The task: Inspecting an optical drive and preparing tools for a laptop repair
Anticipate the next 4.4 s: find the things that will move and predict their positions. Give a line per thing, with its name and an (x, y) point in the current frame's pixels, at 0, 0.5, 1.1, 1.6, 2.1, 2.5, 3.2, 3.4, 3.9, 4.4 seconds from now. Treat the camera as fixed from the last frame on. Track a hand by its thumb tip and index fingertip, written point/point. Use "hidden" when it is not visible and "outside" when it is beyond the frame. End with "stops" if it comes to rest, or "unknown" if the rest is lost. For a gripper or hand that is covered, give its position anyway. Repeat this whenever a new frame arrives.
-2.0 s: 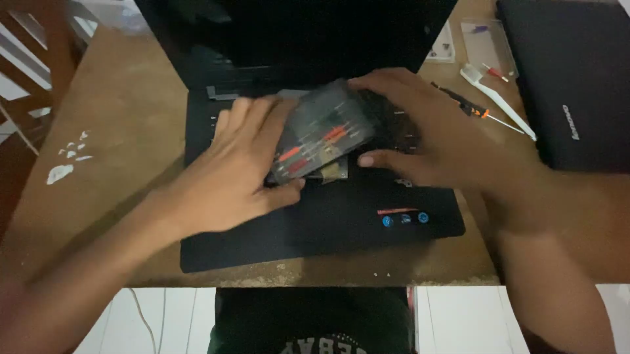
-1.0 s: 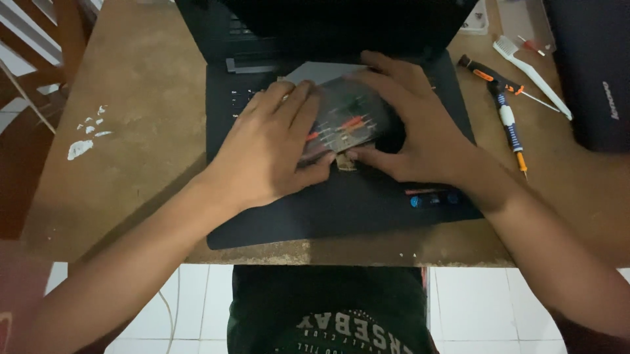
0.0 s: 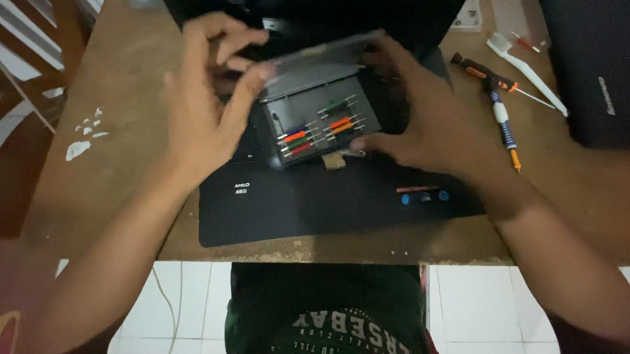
small orange screwdriver bit: (294, 137) (294, 137) (294, 137) (294, 137) (296, 133) (300, 131) (304, 132) (304, 132) (302, 134) (304, 119)
left hand: (269, 65)/(241, 30) (234, 51)/(249, 43) (253, 66)/(260, 59) (294, 125)/(295, 115) (288, 136)/(286, 135) (287, 136)/(285, 138) (288, 140)/(289, 140) (290, 140)/(288, 139) (287, 141)/(287, 139) (288, 126)/(288, 122)
right hand: (359, 149)/(379, 31) (371, 138)/(371, 62) (376, 107)/(366, 87) (367, 102)/(367, 96) (361, 103)/(363, 96) (333, 140)/(327, 126) (327, 150)/(320, 130) (323, 150)/(316, 130) (324, 148)/(316, 131) (362, 115)/(349, 77)

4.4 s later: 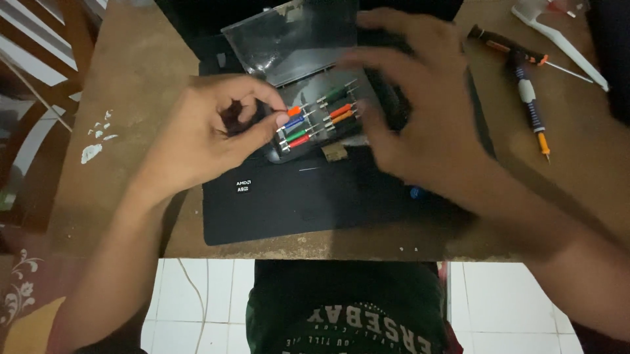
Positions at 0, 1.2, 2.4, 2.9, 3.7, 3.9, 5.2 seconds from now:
screwdriver bit case with clear lid: (310, 102) (320, 99) (317, 100) (318, 101) (320, 101) (318, 100) (152, 147)
small orange screwdriver bit: (293, 112) (377, 130) hidden (373, 136) hidden hidden hidden
left hand: (282, 120)/(283, 116) (303, 156)/(287, 52) (302, 158)/(283, 49) (302, 158)/(283, 50) (304, 156)/(284, 50) (305, 154)/(283, 51) (185, 179)/(77, 146)
right hand: (361, 103)/(343, 63) (375, 127)/(370, 114) (369, 136)/(373, 129) (388, 122)/(371, 131) (384, 115)/(370, 135) (386, 112)/(371, 134) (372, 125)/(366, 136)

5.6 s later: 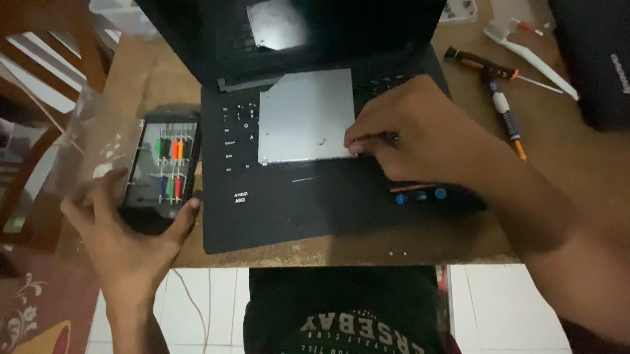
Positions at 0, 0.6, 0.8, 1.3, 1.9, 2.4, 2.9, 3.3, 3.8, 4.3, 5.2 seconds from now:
small orange screwdriver bit: hidden hidden hidden hidden (357, 137) (352, 141) (346, 145) (344, 149) (345, 149) (345, 150) hidden
left hand: (194, 205)/(121, 172) (325, 194)/(325, 98) (338, 181)/(330, 85) (337, 168)/(327, 92) (334, 169)/(311, 82) (332, 168)/(311, 83) (334, 168)/(311, 82) (336, 167)/(313, 89) stops
right hand: (355, 143)/(346, 149) (355, 137)/(344, 143) (351, 139)/(343, 144) (347, 136)/(333, 143) (362, 134)/(351, 142) (367, 131)/(341, 151) (349, 134)/(316, 147) (339, 144)/(330, 147) (337, 149)/(333, 144) (341, 142)/(333, 144) (343, 143)/(332, 145)

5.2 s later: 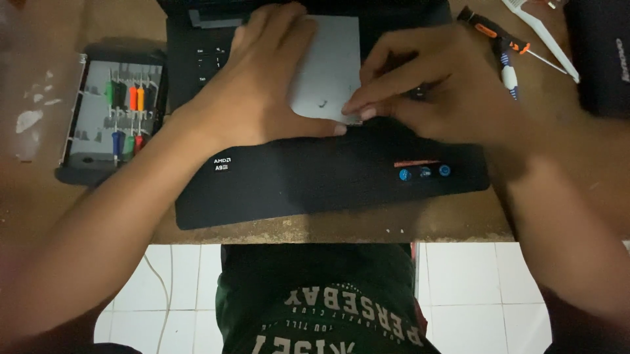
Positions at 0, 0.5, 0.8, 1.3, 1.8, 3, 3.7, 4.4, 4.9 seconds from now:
small orange screwdriver bit: hidden hidden (360, 114) (361, 114) (362, 111) (407, 62) (377, 65) (303, 40) (245, 78)
silver optical drive: (321, 71) (321, 71) (321, 71) (321, 71) (321, 71) (319, 76) (321, 131) (303, 131) (298, 140)
left hand: (336, 135)/(319, 34) (336, 135)/(319, 25) (336, 137)/(319, 26) (337, 135)/(321, 34) (336, 136)/(318, 29) (333, 136)/(318, 30) (320, 204)/(335, 74) (253, 155)/(241, 79) (245, 132)/(216, 86)
right hand: (358, 105)/(346, 107) (369, 94)/(347, 109) (358, 106)/(348, 109) (359, 110)/(350, 107) (374, 91)/(351, 100) (414, 41)/(416, 54) (418, 44)/(380, 44) (297, 36)/(303, 33) (234, 55)/(237, 64)

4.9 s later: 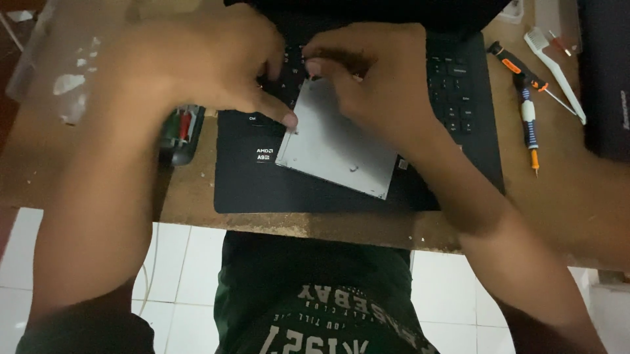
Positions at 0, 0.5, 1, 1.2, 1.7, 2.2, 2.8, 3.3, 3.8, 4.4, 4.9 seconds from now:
left hand: (292, 127)/(267, 80) (293, 133)/(242, 97) (295, 135)/(237, 92) (293, 134)/(257, 93) (293, 135)/(259, 86) (295, 136)/(233, 95) (297, 134)/(242, 100) (298, 131)/(254, 88) (294, 89)/(283, 77) (310, 77)/(277, 81) (308, 80)/(276, 82)
right hand: (309, 53)/(306, 62) (312, 49)/(306, 57) (313, 49)/(305, 55) (311, 52)/(306, 56) (309, 49)/(308, 50) (311, 53)/(302, 60) (300, 62)/(296, 69) (303, 58)/(287, 57) (323, 60)/(293, 59) (304, 63)/(296, 60) (313, 54)/(303, 54)

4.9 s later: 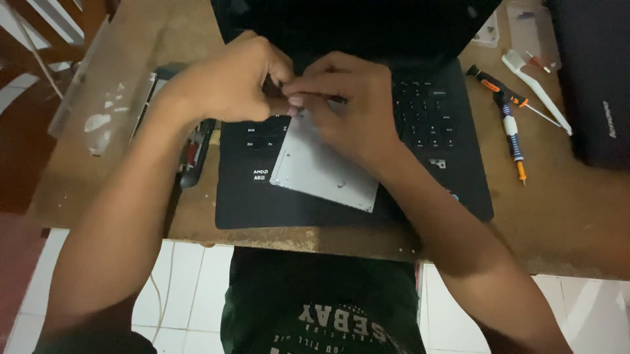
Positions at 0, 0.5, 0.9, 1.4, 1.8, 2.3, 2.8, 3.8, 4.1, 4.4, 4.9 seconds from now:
small orange screwdriver bit: hidden hidden (308, 89) (386, 109) (387, 109) hidden hidden hidden hidden hidden hidden
silver optical drive: (328, 157) (328, 157) (328, 157) (328, 157) (328, 157) (328, 157) (343, 159) (338, 148) (339, 144) (336, 131) (345, 107)
left hand: (296, 109)/(268, 112) (290, 108)/(274, 114) (294, 103)/(282, 110) (348, 98)/(353, 101) (356, 100)/(367, 104) (365, 177)/(376, 119) (341, 222)/(382, 98) (337, 199)/(376, 98) (336, 197)/(373, 94) (342, 187)/(364, 75) (363, 170)/(369, 42)
right hand: (294, 87)/(286, 88) (298, 91)/(284, 89) (316, 70)/(296, 71) (354, 92)/(351, 82) (362, 86)/(357, 90) (435, 136)/(415, 149) (428, 156)/(416, 165) (393, 177)/(388, 172) (394, 176)/(387, 165) (427, 97)/(405, 96) (384, 118)/(377, 129)

